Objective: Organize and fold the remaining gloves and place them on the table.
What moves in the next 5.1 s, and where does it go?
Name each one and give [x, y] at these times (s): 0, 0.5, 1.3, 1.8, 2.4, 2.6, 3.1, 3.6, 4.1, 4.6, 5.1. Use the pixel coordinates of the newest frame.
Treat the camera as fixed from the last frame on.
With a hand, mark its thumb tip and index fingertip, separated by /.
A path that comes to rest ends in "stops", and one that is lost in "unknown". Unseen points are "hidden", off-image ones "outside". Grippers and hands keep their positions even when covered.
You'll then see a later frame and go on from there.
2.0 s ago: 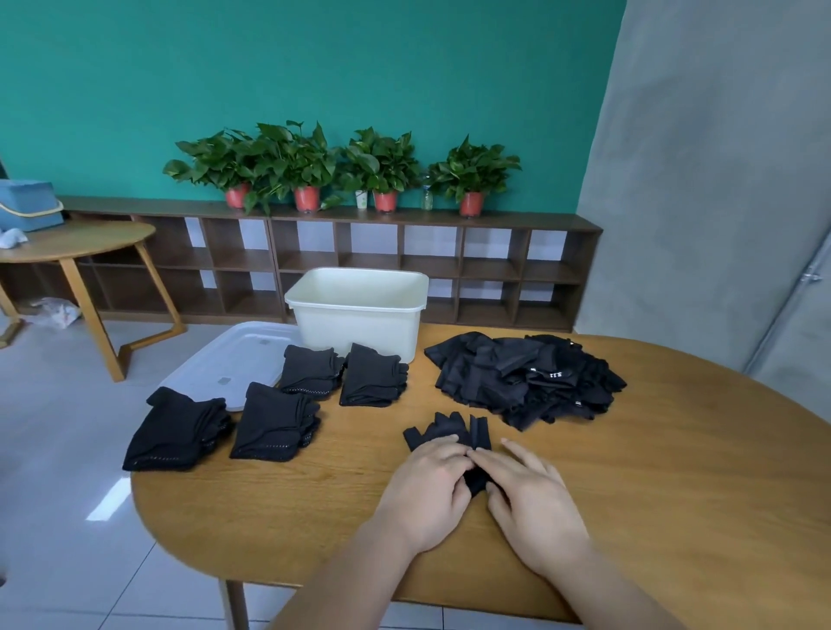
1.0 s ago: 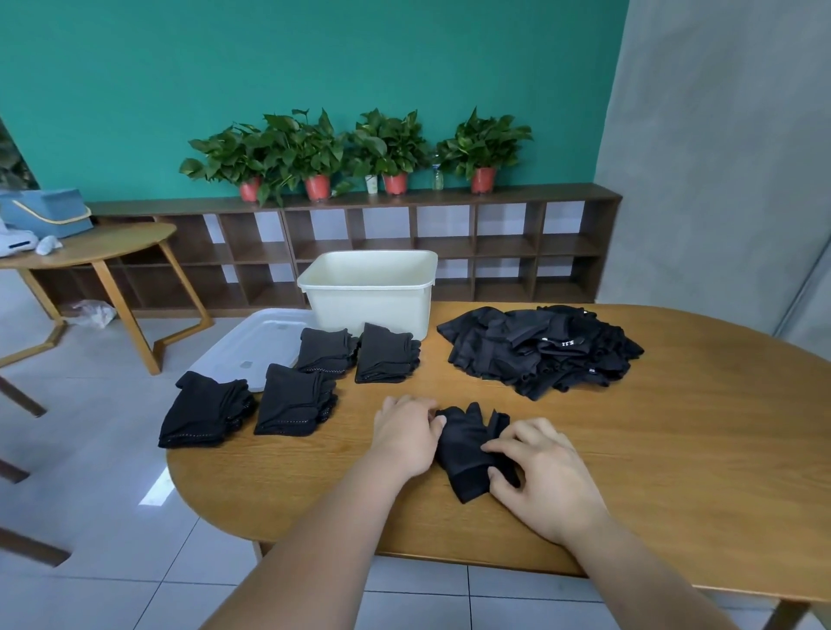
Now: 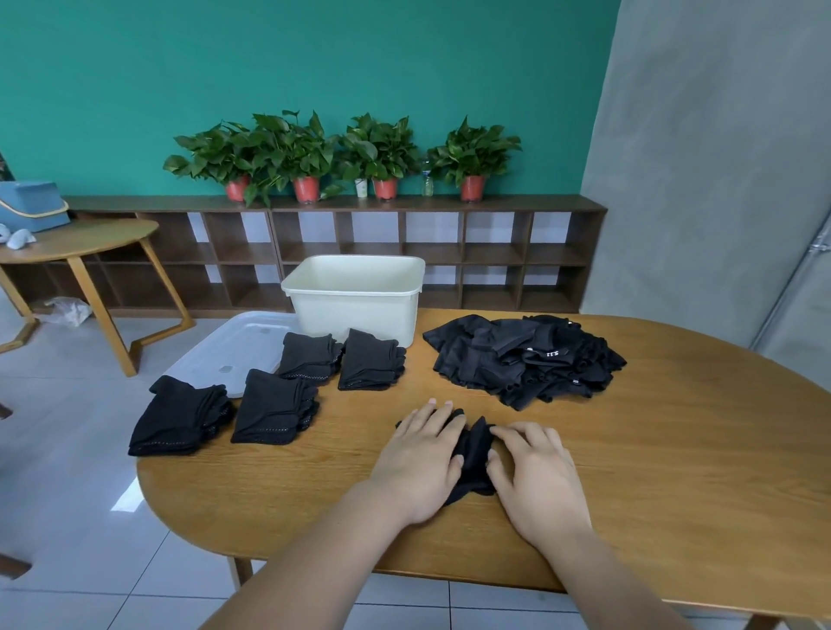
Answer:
black fingerless glove: [461, 455] [430, 439] [434, 437] [435, 436] [431, 439] stops
black fingerless glove: hidden hidden hidden [567, 331] [542, 421] [545, 418] [550, 447] [562, 464] [535, 466] [539, 481] [534, 480]
black fingerless glove: hidden hidden hidden [593, 374] [571, 439] [585, 433] [626, 428] [625, 429] [637, 435] stops
left hand: [465, 448]/[462, 407] [467, 462]/[460, 416] [473, 464]/[465, 421] [464, 469]/[458, 440] [466, 470]/[467, 443] [551, 498]/[549, 445] [560, 497]/[538, 466] [532, 493]/[528, 464] [514, 512]/[512, 456] [513, 510]/[504, 472] [520, 523]/[518, 492]
right hand: [495, 453]/[497, 432] [522, 427]/[521, 405] [535, 338]/[531, 312] [595, 326]/[593, 294] [591, 464]/[596, 423] [596, 459]/[617, 421] [646, 452]/[658, 431] [637, 459]/[633, 433] [556, 495]/[541, 473] [556, 498]/[553, 495] [559, 489]/[549, 444]

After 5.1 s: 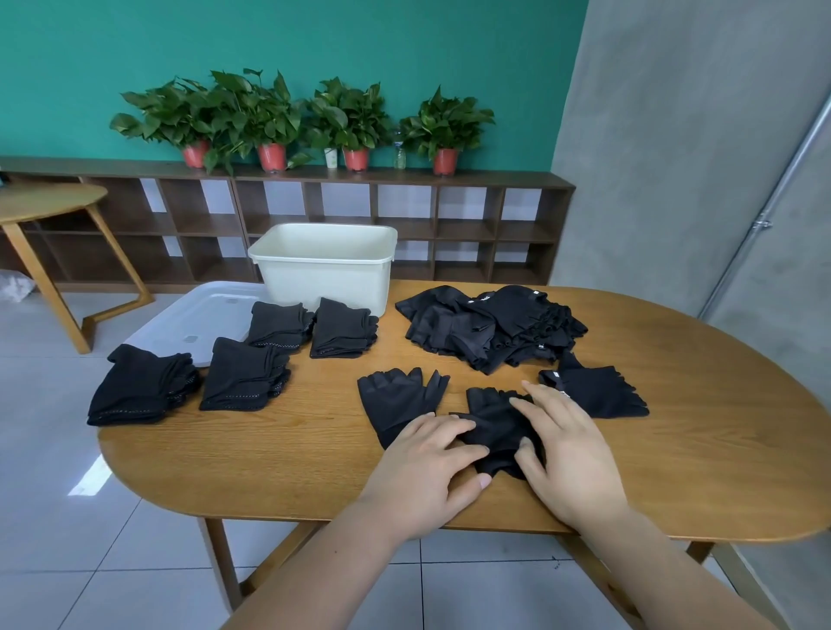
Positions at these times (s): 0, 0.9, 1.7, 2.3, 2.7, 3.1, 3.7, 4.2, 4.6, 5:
black fingerless glove: [399, 404] [390, 414] [381, 424] [386, 429] [424, 453] [428, 453] [500, 385] [502, 425] [487, 427] [485, 428]
black fingerless glove: [500, 429] [501, 430] [503, 432] [505, 434] [502, 443] [502, 443] [502, 443] [502, 443] [485, 443] [482, 444]
left hand: [486, 473]/[485, 446] [438, 436]/[423, 421] [437, 447]/[430, 403] [422, 474]/[406, 439] [418, 444]/[431, 414] [430, 450]/[419, 398] [444, 449]/[415, 388] [458, 475]/[447, 417] [471, 523]/[479, 462] [471, 524]/[479, 463]
right hand: [523, 442]/[515, 402] [472, 434]/[477, 395] [486, 446]/[481, 425] [487, 453]/[487, 434] [464, 466]/[469, 467] [448, 462]/[461, 468] [539, 335]/[536, 324] [497, 461]/[485, 424] [502, 449]/[482, 419] [491, 432]/[479, 414]

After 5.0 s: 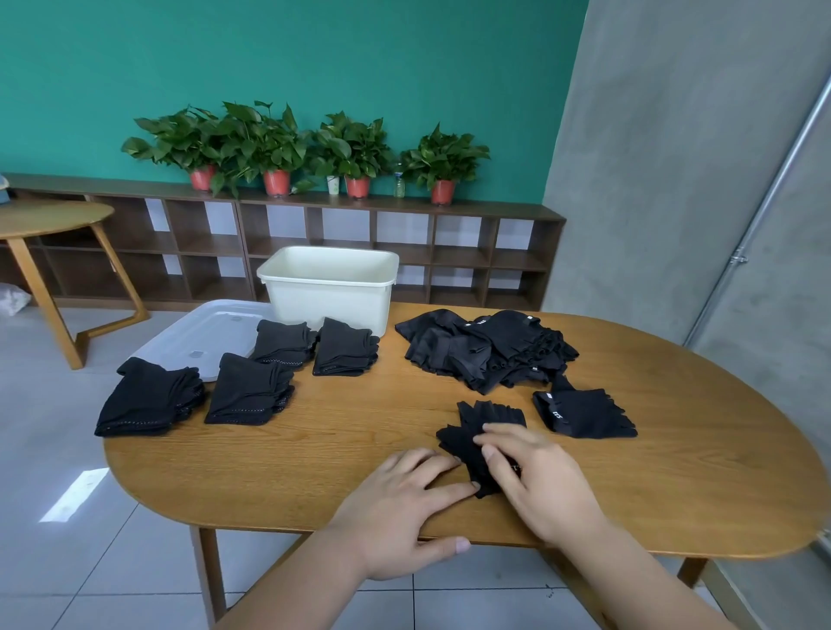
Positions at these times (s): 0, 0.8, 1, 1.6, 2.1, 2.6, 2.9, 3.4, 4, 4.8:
black fingerless glove: [483, 443] [484, 448] [483, 455] [464, 450] [447, 434] [447, 445] [450, 449] [444, 456] [437, 451] [329, 470]
black fingerless glove: [483, 452] [479, 448] [478, 455] [465, 454] [447, 440] [447, 450] [449, 450] [443, 456] [436, 453] [326, 475]
left hand: [470, 536]/[477, 478] [470, 530]/[472, 480] [470, 524]/[450, 466] [459, 489]/[444, 426] [430, 456]/[433, 432] [427, 456]/[421, 447] [427, 454]/[418, 450] [423, 450]/[412, 428] [415, 447]/[423, 431] [281, 483]/[301, 458]
right hand: [489, 447]/[477, 430] [462, 457]/[456, 414] [460, 460]/[461, 417] [478, 462]/[468, 455] [466, 472]/[460, 445] [453, 485]/[465, 436] [473, 465]/[473, 461] [463, 445]/[474, 466] [458, 443]/[453, 415] [338, 478]/[340, 438]

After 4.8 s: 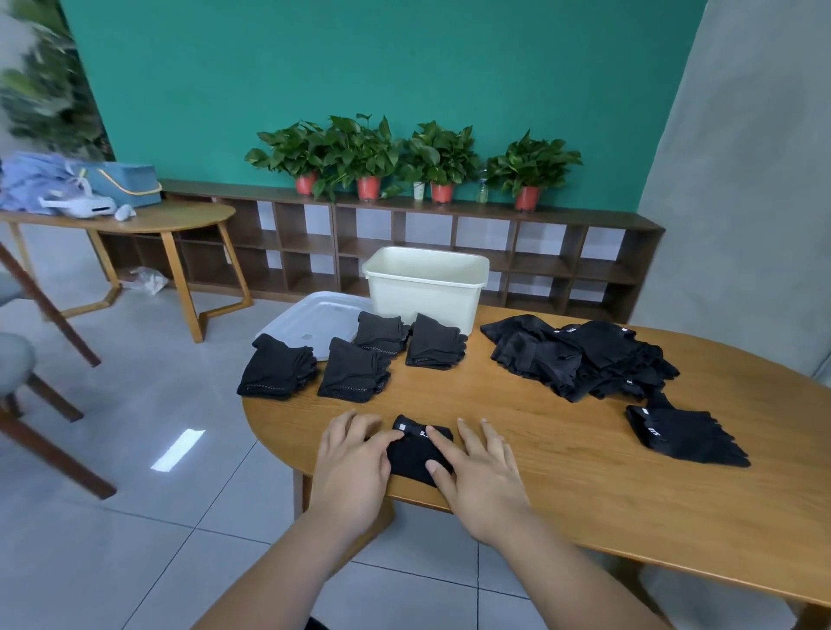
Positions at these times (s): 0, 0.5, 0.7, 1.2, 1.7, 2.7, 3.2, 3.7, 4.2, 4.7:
black fingerless glove: [415, 452] [349, 437] [330, 436] [304, 419] stops
black fingerless glove: [415, 455] [349, 439] [329, 437] [303, 420] [310, 422] stops
black fingerless glove: hidden hidden hidden hidden hidden [560, 367] [540, 379] [534, 419] [537, 415] [547, 438]
left hand: [379, 454]/[397, 436] [308, 437]/[320, 415] [383, 463]/[372, 418] [371, 447]/[350, 402] [405, 446]/[389, 401] [546, 449]/[527, 410] [536, 438]/[523, 403] [536, 453]/[523, 423] [520, 426]/[518, 423] [528, 442]/[520, 444]
right hand: [432, 457]/[433, 422] [402, 430]/[401, 400] [408, 425]/[406, 409] [396, 435]/[395, 427] [440, 409]/[427, 404] [552, 419]/[555, 393] [551, 428]/[546, 414] [550, 452]/[562, 415] [587, 422]/[593, 404] [633, 433]/[618, 411]

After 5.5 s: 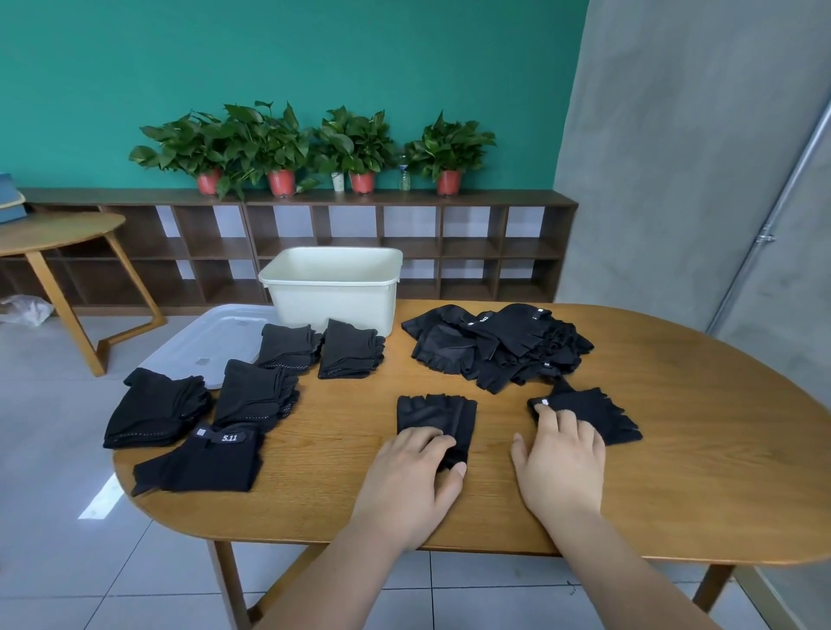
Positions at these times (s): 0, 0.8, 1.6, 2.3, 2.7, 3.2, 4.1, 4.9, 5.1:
black fingerless glove: [584, 414] [523, 402] [621, 410] stops
black fingerless glove: [436, 426] [429, 428] [427, 424] [426, 420] [422, 423] [423, 424] [420, 429] [413, 439] [414, 438]
black fingerless glove: hidden hidden hidden [505, 326] [503, 362] [517, 440] [504, 424] [505, 442] [512, 437]
left hand: [460, 462]/[455, 433] [462, 462]/[451, 426] [467, 460]/[448, 412] [464, 462]/[456, 421] [459, 457]/[452, 426] [457, 455]/[452, 426] [455, 457]/[445, 413] [458, 467]/[446, 421] [458, 467]/[450, 430]
right hand: [522, 436]/[544, 410] [587, 403]/[584, 392] [578, 410]/[582, 391] [522, 347]/[519, 323] [526, 323]/[518, 305] [505, 446]/[507, 424] [480, 437]/[482, 402] [482, 451]/[484, 422] [477, 458]/[478, 425]

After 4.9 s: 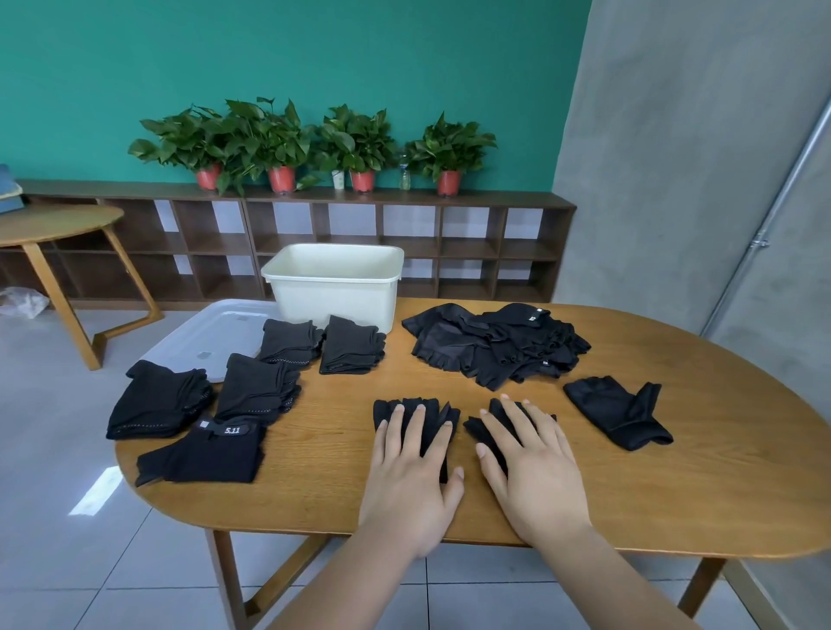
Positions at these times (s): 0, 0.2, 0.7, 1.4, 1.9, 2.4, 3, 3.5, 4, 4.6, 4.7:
black fingerless glove: [414, 434] [415, 433] [426, 456] [472, 439] [545, 379] [501, 432] [495, 431] [499, 430] [500, 429] [495, 434] [492, 429]
black fingerless glove: [510, 433] [517, 428] [510, 451] [510, 451] [510, 451] [510, 451] [488, 453] [493, 440] [502, 431] [496, 432] [492, 427]
left hand: [458, 462]/[447, 417] [458, 461]/[450, 426] [432, 466]/[445, 451] [434, 460]/[426, 417] [448, 470]/[451, 442] [479, 505]/[485, 457] [484, 511]/[484, 462] [456, 441]/[457, 404] [450, 405]/[461, 393] [442, 431]/[442, 407] [444, 429]/[442, 404]
right hand: [482, 446]/[484, 418] [477, 453]/[478, 421] [466, 466]/[478, 463] [511, 433]/[502, 416] [530, 402]/[529, 378] [525, 430]/[518, 403] [504, 437]/[495, 412] [496, 444]/[490, 413] [497, 444]/[488, 414] [473, 428]/[474, 397] [468, 425]/[472, 395]

